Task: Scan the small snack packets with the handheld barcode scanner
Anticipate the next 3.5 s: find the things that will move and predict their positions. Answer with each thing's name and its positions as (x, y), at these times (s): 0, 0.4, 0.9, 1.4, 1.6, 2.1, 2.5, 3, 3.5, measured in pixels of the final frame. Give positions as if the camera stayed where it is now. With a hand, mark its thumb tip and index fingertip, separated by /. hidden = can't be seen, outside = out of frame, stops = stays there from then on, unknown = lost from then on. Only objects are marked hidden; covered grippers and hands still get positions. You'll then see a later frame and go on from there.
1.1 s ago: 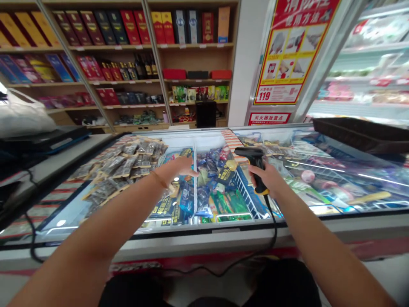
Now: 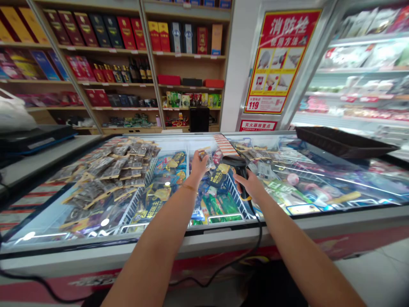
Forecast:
black handheld barcode scanner: (238, 168) (235, 170) (233, 170) (234, 171) (233, 170) (235, 170) (282, 161) (308, 162) (250, 152)
small clear snack packet with tan edges: (204, 157) (203, 156) (202, 156) (201, 156) (200, 156) (201, 155) (235, 152) hidden hidden
left hand: (207, 157)/(204, 153) (207, 158)/(201, 155) (206, 157)/(200, 154) (204, 157)/(199, 153) (203, 157)/(198, 153) (203, 157)/(198, 154) (236, 151)/(230, 148) (260, 149)/(259, 146) (197, 144)/(195, 138)
right hand: (232, 174)/(236, 174) (229, 179)/(232, 177) (228, 179)/(232, 179) (228, 181)/(232, 180) (228, 182)/(231, 180) (229, 179)/(234, 178) (273, 167)/(276, 168) (296, 165)/(300, 168) (241, 158)/(247, 162)

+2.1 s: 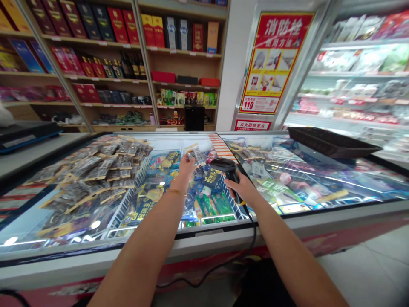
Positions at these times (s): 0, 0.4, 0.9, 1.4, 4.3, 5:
black handheld barcode scanner: (229, 171) (275, 161) (300, 162) (243, 152) (213, 168) (272, 157)
small clear snack packet with tan edges: (195, 155) (229, 152) hidden hidden hidden hidden
small clear snack packet with tan edges: hidden hidden hidden hidden (184, 153) (231, 149)
left hand: (197, 158)/(191, 154) (230, 150)/(225, 147) (254, 149)/(253, 146) (191, 143)/(189, 138) (185, 157)/(182, 155) (231, 152)/(228, 149)
right hand: (223, 180)/(227, 179) (267, 167)/(270, 169) (288, 166)/(293, 169) (235, 159)/(240, 162) (208, 179)/(213, 177) (262, 162)/(267, 164)

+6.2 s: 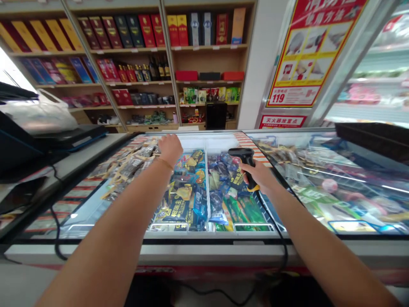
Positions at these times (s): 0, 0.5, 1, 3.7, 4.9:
black handheld barcode scanner: (245, 159) (246, 162) (246, 166) (337, 162) (250, 168)
left hand: (181, 146)/(177, 141) (171, 151)/(166, 138) (207, 154)/(205, 153) unknown
right hand: (237, 165)/(242, 165) (237, 169)/(242, 169) (238, 174)/(244, 174) (322, 167)/(326, 170) (241, 176)/(247, 175)

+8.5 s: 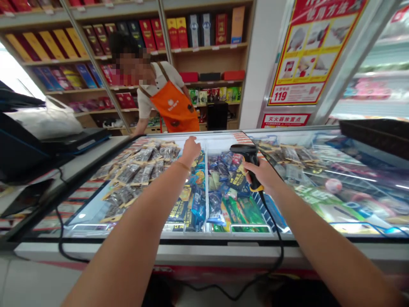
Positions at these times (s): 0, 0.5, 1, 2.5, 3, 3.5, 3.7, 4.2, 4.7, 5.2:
black handheld barcode scanner: (249, 156) (235, 164) (240, 166) (251, 160) (348, 156) (309, 156) (277, 152) (242, 163) stops
small clear snack packet with tan edges: hidden hidden (184, 134) (208, 153) (274, 144) hidden hidden hidden hidden hidden
left hand: (198, 144)/(196, 139) (155, 155)/(143, 147) (190, 139)/(180, 135) (210, 153)/(211, 153) (278, 144)/(270, 140) (257, 146)/(253, 141) (231, 145)/(226, 140) (165, 147)/(148, 144) (161, 152)/(143, 145) (194, 143)/(188, 140)
right hand: (239, 163)/(245, 163) (227, 172)/(233, 171) (232, 174)/(237, 172) (243, 168)/(248, 169) (328, 162)/(335, 164) (294, 162)/(300, 164) (265, 159)/(272, 161) (232, 171)/(239, 171) (233, 175)/(238, 174) (234, 175)/(239, 174)

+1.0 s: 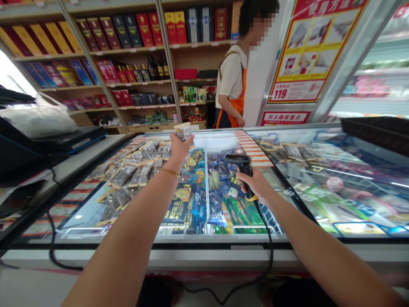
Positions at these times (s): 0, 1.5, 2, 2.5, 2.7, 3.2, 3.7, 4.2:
black handheld barcode scanner: (242, 165) (254, 159) (356, 154) (315, 154) (282, 151) (244, 162) stops
small clear snack packet with tan edges: (183, 132) (208, 152) (277, 142) hidden hidden hidden hidden hidden
left hand: (189, 137)/(179, 133) (210, 151)/(211, 151) (280, 142)/(272, 138) (258, 144)/(254, 139) (232, 143)/(227, 137) (164, 146)/(146, 143) (159, 150)/(140, 144) (193, 141)/(187, 138)
right hand: (234, 173)/(239, 171) (246, 167)/(251, 168) (335, 161)/(341, 163) (300, 161)/(305, 163) (269, 158)/(275, 160) (235, 170)/(241, 170) (235, 175)/(240, 173) (237, 174)/(241, 173)

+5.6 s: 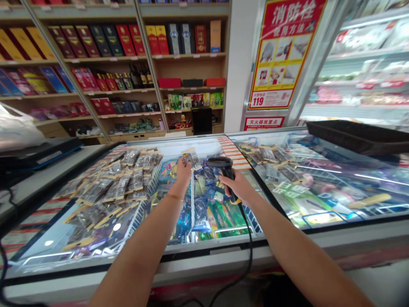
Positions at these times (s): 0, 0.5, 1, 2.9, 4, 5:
black handheld barcode scanner: (224, 167) (313, 155) (313, 156) (227, 169) (225, 167) (323, 158)
small clear snack packet with tan edges: (190, 158) (249, 150) hidden hidden hidden hidden
left hand: (193, 162)/(191, 157) (247, 149)/(240, 146) unknown
right hand: (219, 178)/(224, 176) (298, 161)/(304, 162) (299, 162)/(304, 163) (220, 177)/(225, 176) (220, 178)/(224, 176) (309, 161)/(316, 164)

